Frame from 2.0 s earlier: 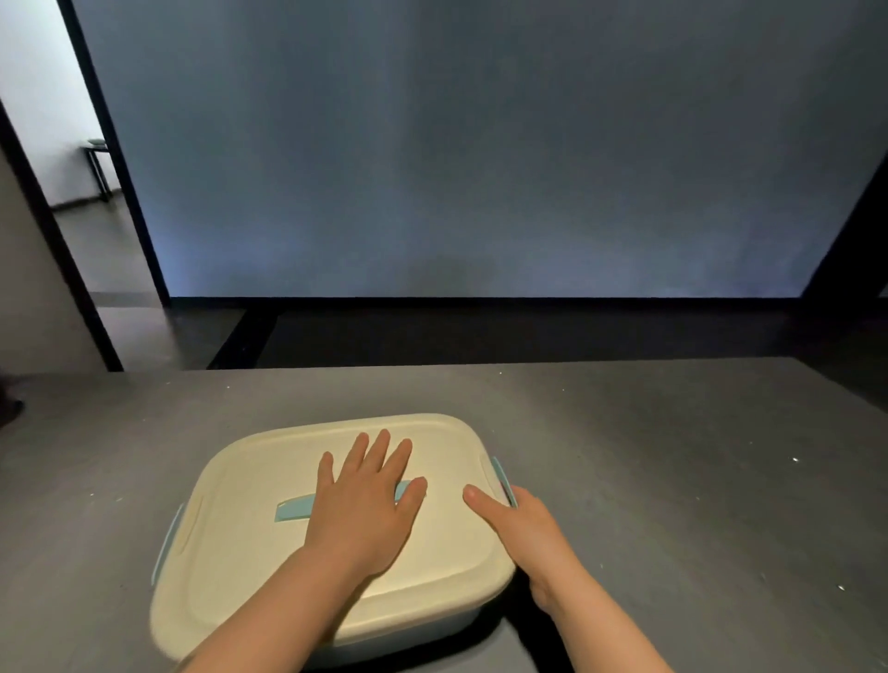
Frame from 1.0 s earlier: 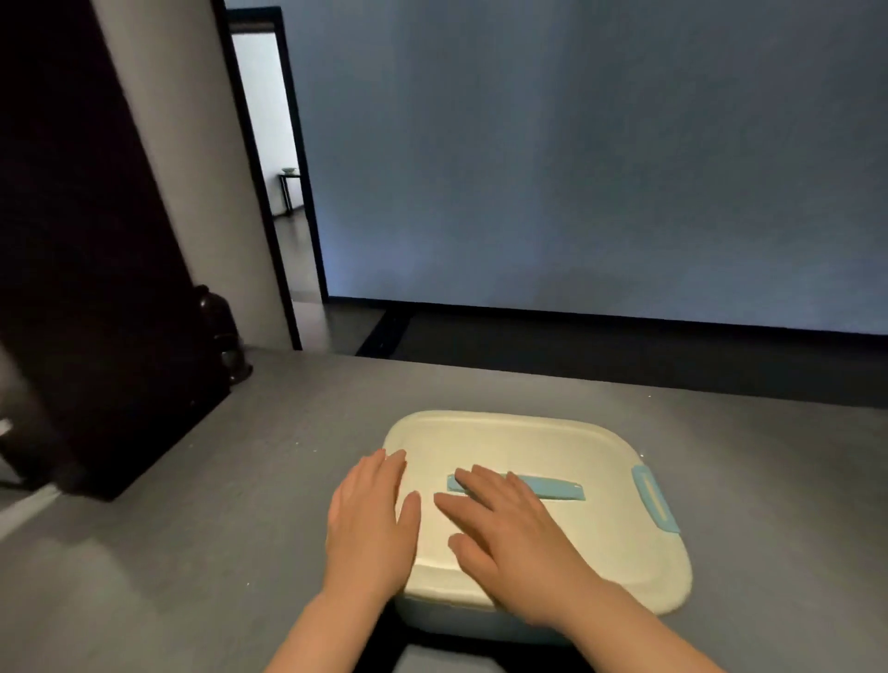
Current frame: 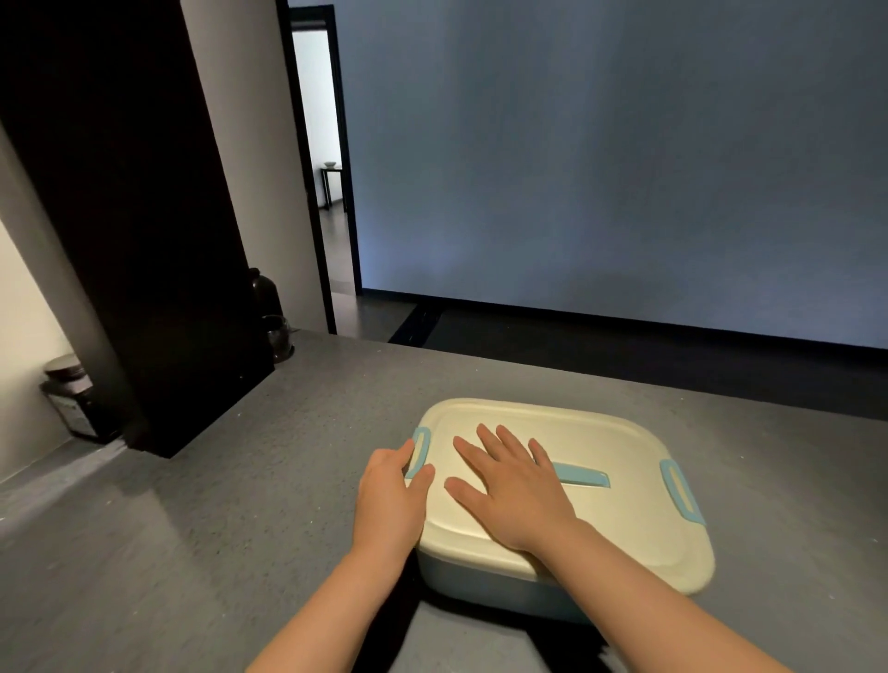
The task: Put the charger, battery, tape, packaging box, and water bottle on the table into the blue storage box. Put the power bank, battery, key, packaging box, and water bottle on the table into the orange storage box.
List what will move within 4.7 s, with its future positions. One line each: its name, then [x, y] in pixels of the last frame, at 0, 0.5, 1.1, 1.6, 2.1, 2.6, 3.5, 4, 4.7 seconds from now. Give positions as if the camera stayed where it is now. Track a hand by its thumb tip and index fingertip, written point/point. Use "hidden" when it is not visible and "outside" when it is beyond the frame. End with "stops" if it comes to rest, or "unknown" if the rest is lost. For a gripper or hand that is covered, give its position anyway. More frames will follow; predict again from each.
left hand: [427, 458]/[411, 428] [546, 517]/[549, 491] unknown
right hand: [450, 477]/[456, 434] [573, 538]/[568, 499] unknown

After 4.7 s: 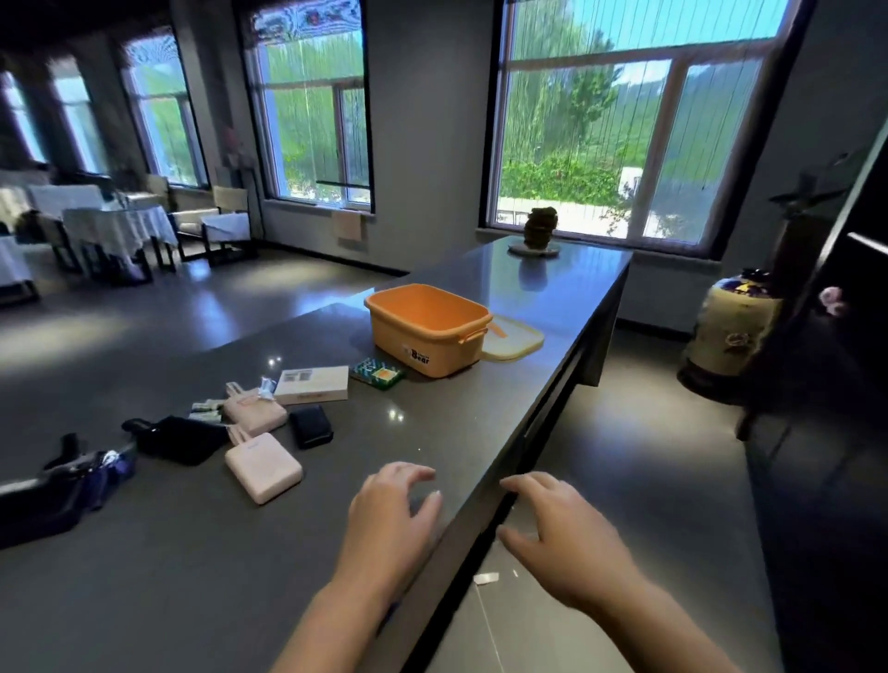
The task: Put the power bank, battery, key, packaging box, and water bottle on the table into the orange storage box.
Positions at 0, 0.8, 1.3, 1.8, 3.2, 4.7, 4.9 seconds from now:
green battery pack: [376, 372] [376, 372] [376, 372] [376, 367] [374, 396] [426, 348] [426, 348]
small black rounded power bank: [311, 425] [311, 425] [311, 425] [311, 425] [317, 423] [411, 287] [418, 291]
left hand: [439, 486]/[440, 466] [387, 373]/[381, 365] [405, 361]/[397, 357] [400, 363]/[359, 362] [336, 416]/[298, 416] [422, 285]/[408, 275] [430, 285]/[419, 273]
right hand: [493, 517]/[492, 467] [429, 336]/[426, 309] [427, 332]/[430, 337] [444, 321]/[442, 326] [367, 409]/[373, 368] [414, 280]/[402, 290] [419, 289]/[406, 291]

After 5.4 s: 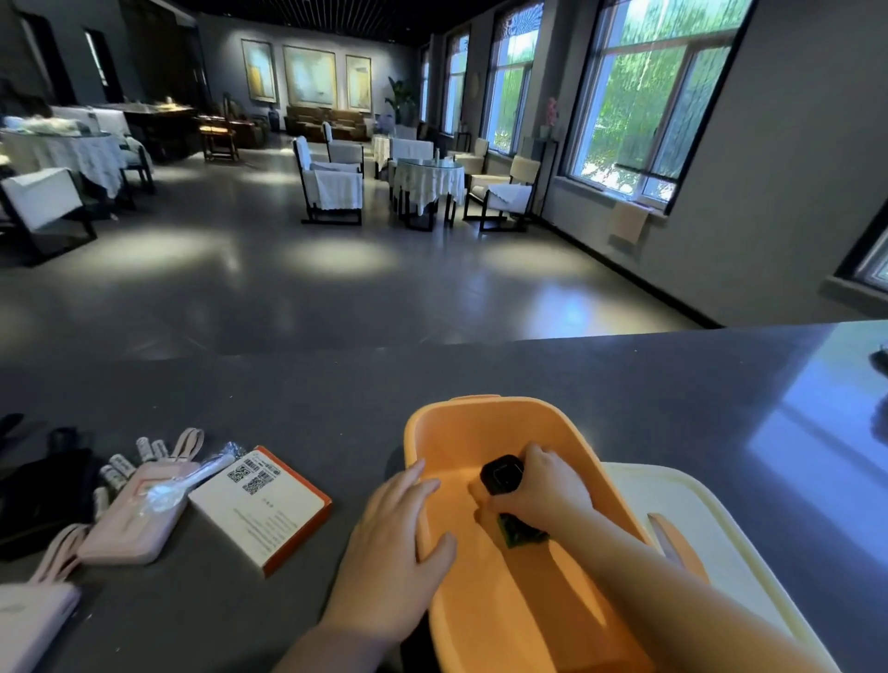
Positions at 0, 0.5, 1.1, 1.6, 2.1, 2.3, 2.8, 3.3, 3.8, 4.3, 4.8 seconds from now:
small black rounded power bank: [508, 483] [515, 489] [522, 495] stops
large pale pink power bank: [31, 624] [31, 624] [52, 631] [71, 630] [74, 635] [94, 655] [228, 582] [336, 540] [330, 539] [321, 538] [330, 544]
pink power bank with red sticker: [139, 512] [139, 512] [139, 512] [132, 505] [135, 582] [151, 630] [244, 562] [497, 526] [467, 539] [451, 538] [449, 539]
left hand: [459, 520]/[448, 462] [371, 561]/[365, 517] outside outside outside outside [221, 656]/[183, 547] [368, 584]/[319, 492] [370, 567]/[308, 483] [357, 570]/[296, 481] [365, 587]/[310, 487]
right hand: [486, 496]/[520, 460] [395, 437]/[401, 401] [121, 561]/[122, 557] [72, 521]/[176, 463] [91, 640]/[153, 550] outside/[175, 587] [207, 585]/[269, 473] [472, 566]/[501, 464] [481, 539]/[427, 524] [460, 510]/[437, 479] [417, 525]/[457, 480]

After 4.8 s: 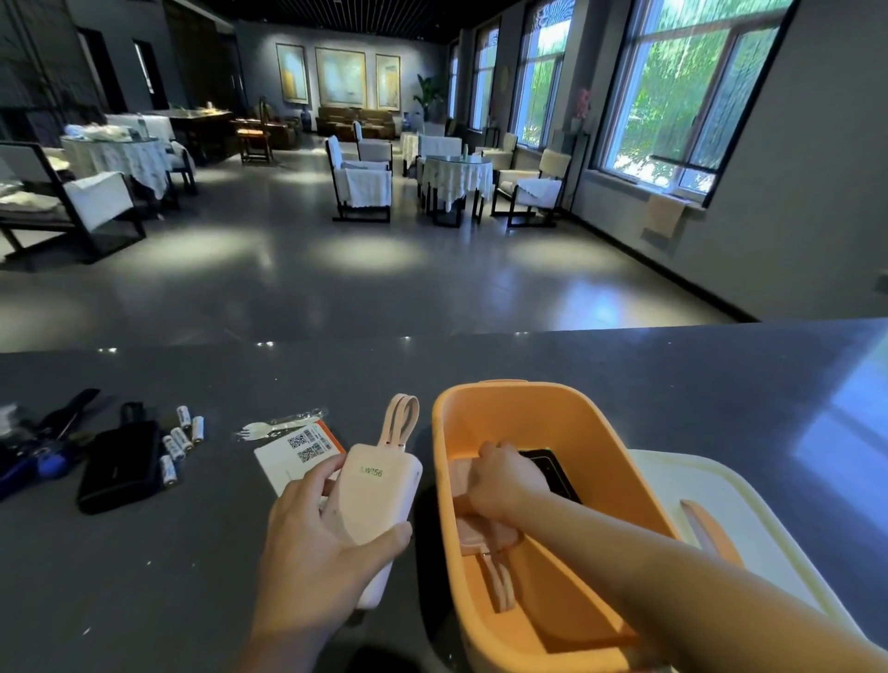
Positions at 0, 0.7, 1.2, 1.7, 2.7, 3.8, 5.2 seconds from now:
large pale pink power bank: [370, 511] [462, 477] [464, 491] [516, 476] [480, 474] [476, 467] hidden
pink power bank with red sticker: [481, 511] [492, 540] [492, 540] [492, 540] hidden hidden hidden
left hand: [408, 540]/[356, 452] [490, 537]/[465, 421] [465, 551]/[450, 452] [479, 493]/[450, 420] [467, 498]/[450, 437] [463, 499]/[452, 443] [281, 535]/[283, 510]
right hand: [450, 499]/[488, 459] [475, 440]/[507, 397] [491, 518]/[477, 404] [491, 495]/[521, 419] [448, 478]/[514, 465] [458, 507]/[463, 436] [366, 472]/[380, 412]

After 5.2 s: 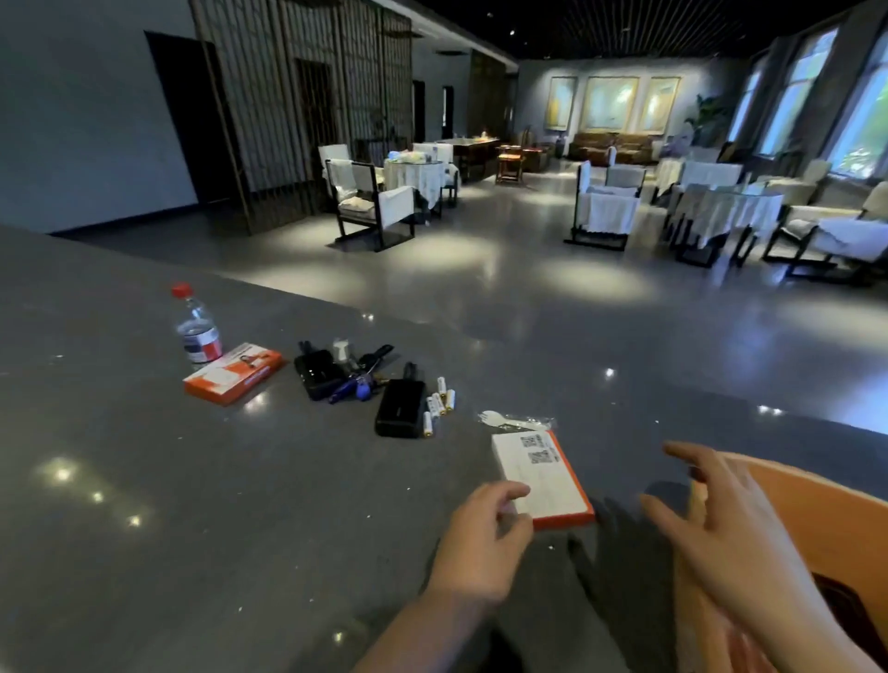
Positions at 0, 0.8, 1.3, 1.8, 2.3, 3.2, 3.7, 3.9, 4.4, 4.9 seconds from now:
black power bank with strap: [401, 408] [395, 393] [396, 402] [391, 482] [488, 587] [529, 655] [517, 667] [509, 665] [763, 576] [784, 563]
black power bank with strap: [319, 372] [310, 359] [329, 364] [287, 435] [411, 561] [425, 607] [432, 599] [431, 587] [527, 512] [589, 522]
left hand: [529, 522]/[542, 501] [324, 376]/[323, 356] [349, 366]/[329, 347] [301, 451]/[279, 407] [432, 620]/[410, 520] [394, 605]/[480, 595] [427, 652]/[458, 561] [427, 642]/[447, 551] [545, 580]/[527, 482] [612, 595]/[586, 496]
right hand: [633, 503]/[657, 450] [369, 404]/[405, 383] [377, 407]/[414, 386] [363, 489]/[423, 439] [457, 595]/[522, 531] outside/[487, 588] outside/[514, 611] outside/[526, 624] [701, 572]/[784, 544] [728, 531]/[822, 536]

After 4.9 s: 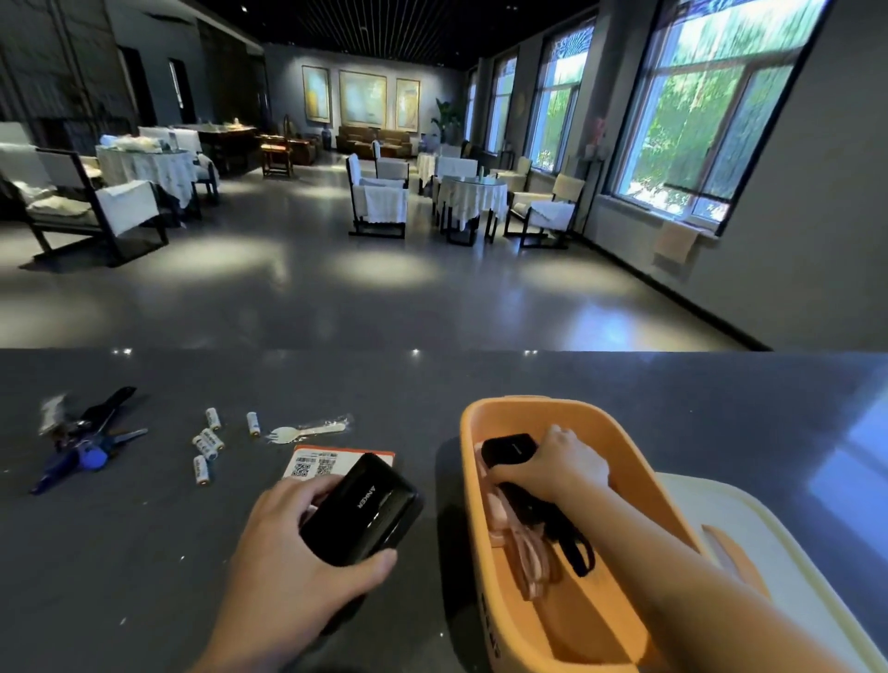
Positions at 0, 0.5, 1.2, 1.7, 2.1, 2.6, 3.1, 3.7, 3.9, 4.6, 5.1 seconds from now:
black power bank with strap: [358, 516] [404, 498] [463, 476] [545, 455] [520, 465] [506, 465] [500, 464] hidden hidden hidden hidden
left hand: [392, 574]/[359, 489] [441, 550]/[411, 467] [481, 532]/[459, 478] [508, 559]/[487, 492] [508, 561]/[476, 476] [504, 556]/[475, 477] [230, 546]/[224, 503] outside outside [219, 485]/[210, 417] [220, 455]/[223, 430]
right hand: [488, 464]/[545, 441] [415, 464]/[443, 431] [427, 485]/[500, 458] [505, 442]/[557, 425] [497, 439]/[539, 424] [506, 445]/[519, 439] [378, 478]/[386, 424] [128, 583]/[125, 521] [36, 591]/[47, 531] [242, 432]/[221, 411] [244, 452]/[230, 425]

